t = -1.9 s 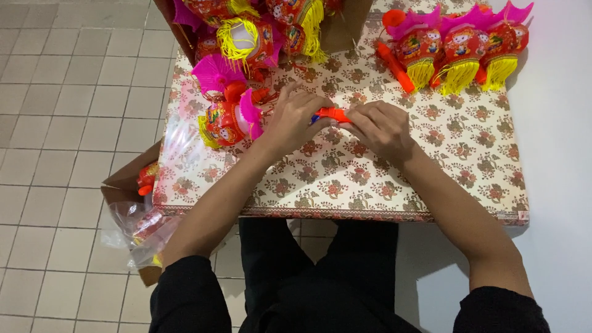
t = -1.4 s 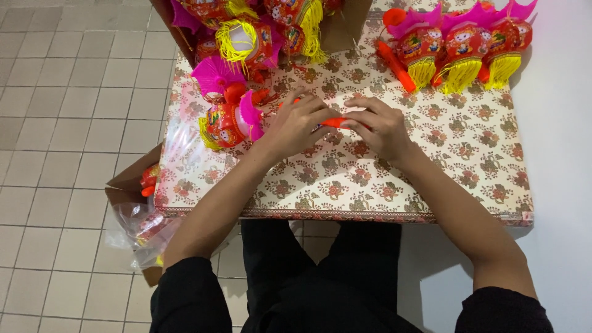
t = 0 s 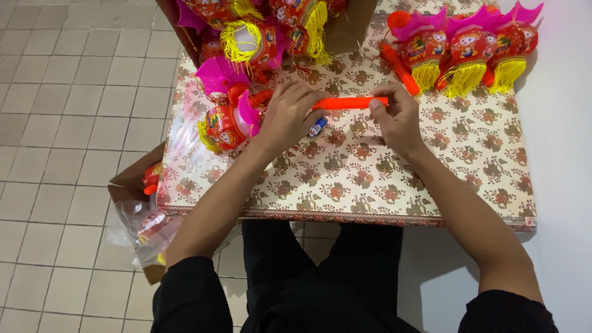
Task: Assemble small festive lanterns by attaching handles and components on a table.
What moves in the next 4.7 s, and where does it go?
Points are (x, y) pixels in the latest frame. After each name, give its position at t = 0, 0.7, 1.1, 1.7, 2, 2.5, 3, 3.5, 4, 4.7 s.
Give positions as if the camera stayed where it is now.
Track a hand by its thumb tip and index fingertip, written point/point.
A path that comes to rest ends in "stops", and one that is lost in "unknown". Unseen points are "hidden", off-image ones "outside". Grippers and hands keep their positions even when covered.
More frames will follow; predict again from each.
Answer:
red lantern with pink roof and yellow tassel: (228, 126) (228, 126) (228, 126) (228, 126) (223, 130) (278, 118) (318, 95) (343, 106) (343, 113) (347, 115)
orange lantern handle: (344, 104) (345, 114) (342, 121) (346, 133) (349, 120) (361, 95) (373, 89) (372, 115) (373, 124) hidden
left hand: (328, 111)/(327, 96) (335, 118)/(334, 105) (339, 125)/(337, 111) (339, 134)/(339, 123) (302, 96)/(296, 98) (281, 144)/(270, 98) (306, 95)/(302, 75) (341, 133)/(331, 87) (337, 131)/(331, 95) (357, 144)/(336, 95)
right hand: (372, 99)/(372, 94) (366, 105)/(372, 130) (356, 113)/(366, 139) (350, 116)/(346, 143) (358, 110)/(349, 121) (364, 105)/(359, 100) (364, 101)/(381, 77) (372, 119)/(376, 99) (377, 114)/(376, 124) (354, 132)/(360, 123)

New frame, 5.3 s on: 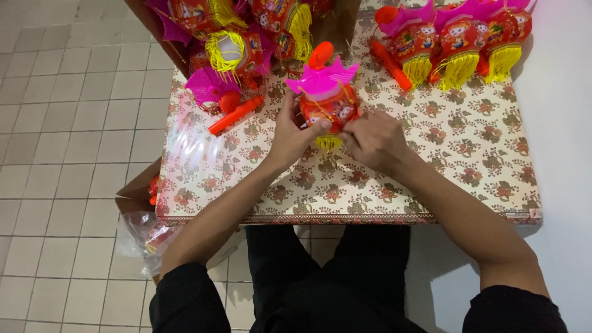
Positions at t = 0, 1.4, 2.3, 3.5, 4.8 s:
red lantern with pink roof and yellow tassel: (327, 105) (337, 107) (330, 119) (325, 116) (354, 124)
orange lantern handle: hidden hidden (353, 76) (353, 94) hidden
left hand: (330, 121)/(312, 88) (341, 140)/(317, 86) (314, 118)/(312, 91) (317, 126)/(309, 92) (345, 157)/(339, 110)
right hand: (341, 136)/(351, 134) (357, 129)/(361, 108) (336, 140)/(354, 124) (340, 138)/(355, 108) (373, 125)/(359, 122)

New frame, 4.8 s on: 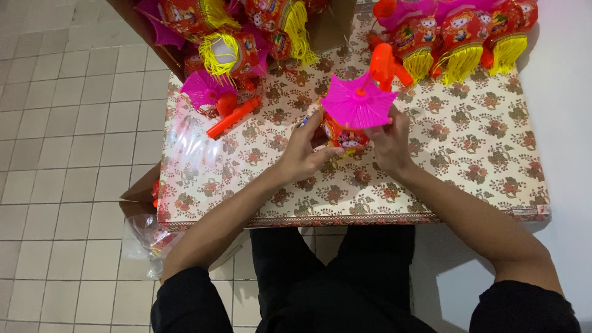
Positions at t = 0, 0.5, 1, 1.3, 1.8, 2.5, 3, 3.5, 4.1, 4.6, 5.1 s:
red lantern with pink roof and yellow tassel: (352, 119) (343, 110) (340, 111) (339, 114) (344, 118) (324, 99) (309, 92) (321, 99) (310, 93) stops
orange lantern handle: hidden (391, 85) (413, 116) (410, 105) (417, 109) (395, 75) (369, 72) (377, 80) (366, 76) (350, 52) (351, 56)
left hand: (343, 153)/(336, 105) (328, 131)/(325, 91) (308, 125)/(316, 102) (322, 131)/(325, 100) (322, 137)/(325, 107) (296, 105)/(307, 84) (274, 105)/(292, 94) (288, 99)/(310, 102) (278, 104)/(294, 104) (277, 95)/(302, 91) (276, 99)/(299, 103)
right hand: (371, 120)/(356, 116) (371, 124)/(364, 85) (341, 143)/(357, 94) (370, 130)/(365, 110) (372, 118)/(364, 116) (331, 136)/(360, 105) (330, 141)/(333, 137) (335, 134)/(344, 133) (333, 140)/(339, 130) (335, 137)/(345, 127) (330, 138)/(332, 137)

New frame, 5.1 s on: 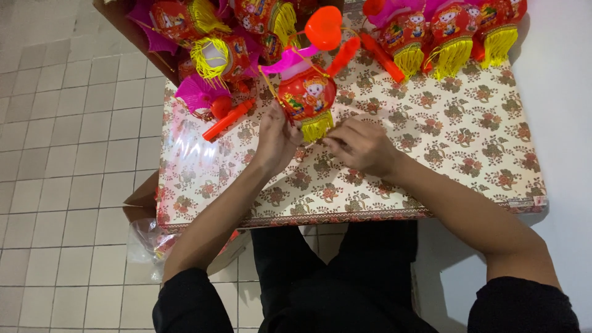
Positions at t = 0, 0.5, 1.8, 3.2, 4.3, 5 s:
red lantern with pink roof and yellow tassel: (305, 93) (320, 102) (307, 103) (290, 100) (406, 66) (535, 65)
orange lantern handle: (343, 56) (368, 74) hidden (337, 46) (478, 31) outside
left hand: (270, 102)/(294, 105) (312, 130)/(309, 100) (305, 140)/(294, 95) (257, 124)/(278, 84) (381, 67)/(373, 51) (506, 86)/(496, 56)
right hand: (326, 139)/(329, 138) (327, 138)/(340, 152) (328, 148)/(338, 110) (353, 106)/(349, 86) (425, 42)/(465, 2) (553, 79)/(577, 53)

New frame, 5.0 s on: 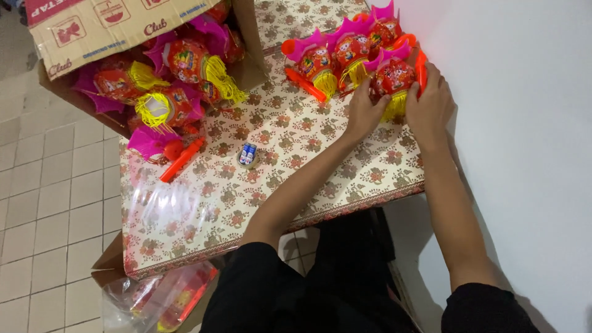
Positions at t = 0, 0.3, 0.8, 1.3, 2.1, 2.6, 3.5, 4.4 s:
orange lantern handle: (422, 71) (428, 64) (419, 83) stops
red lantern with pink roof and yellow tassel: (168, 107) (168, 107) (168, 107) (172, 95) (127, 111) (133, 112) (157, 136) (156, 137)
orange lantern handle: (182, 161) (182, 161) (182, 161) (182, 161) (182, 161) (221, 168) (262, 121) (252, 127)
left hand: (391, 95)/(379, 74) (402, 95)/(384, 73) (319, 126)/(320, 119) (201, 97)/(165, 76) (121, 111)/(95, 100) (125, 137)/(110, 119) (182, 135)/(155, 118) (260, 133)/(255, 121)
right hand: (418, 85)/(427, 64) (409, 86)/(417, 70) (352, 92)/(352, 83) (255, 119)/(253, 113) (231, 131)/(233, 109) (243, 132)/(218, 162) (266, 128)/(266, 121) (262, 124)/(265, 124)

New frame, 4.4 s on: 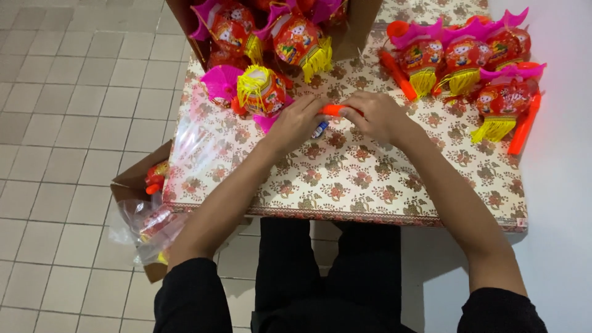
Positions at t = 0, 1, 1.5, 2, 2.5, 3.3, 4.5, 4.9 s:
orange lantern handle: (334, 110) (335, 106) (336, 106) (335, 105) (337, 103) (355, 102) (317, 99) (325, 100)
pair of blue and white batteries: (319, 130) (319, 130) (319, 130) (319, 130) (319, 130) (319, 130) (316, 131) (352, 101)
left hand: (330, 118)/(330, 103) (324, 113)/(328, 102) (323, 114)/(325, 103) (324, 113)/(327, 103) (327, 114)/(328, 102) (315, 107)/(322, 102) (320, 112)/(312, 107) (323, 118)/(318, 106)
right hand: (340, 110)/(339, 110) (331, 117)/(337, 103) (334, 115)/(339, 104) (332, 114)/(336, 100) (333, 114)/(334, 98) (340, 109)/(348, 100) (323, 134)/(322, 122) (357, 112)/(363, 106)

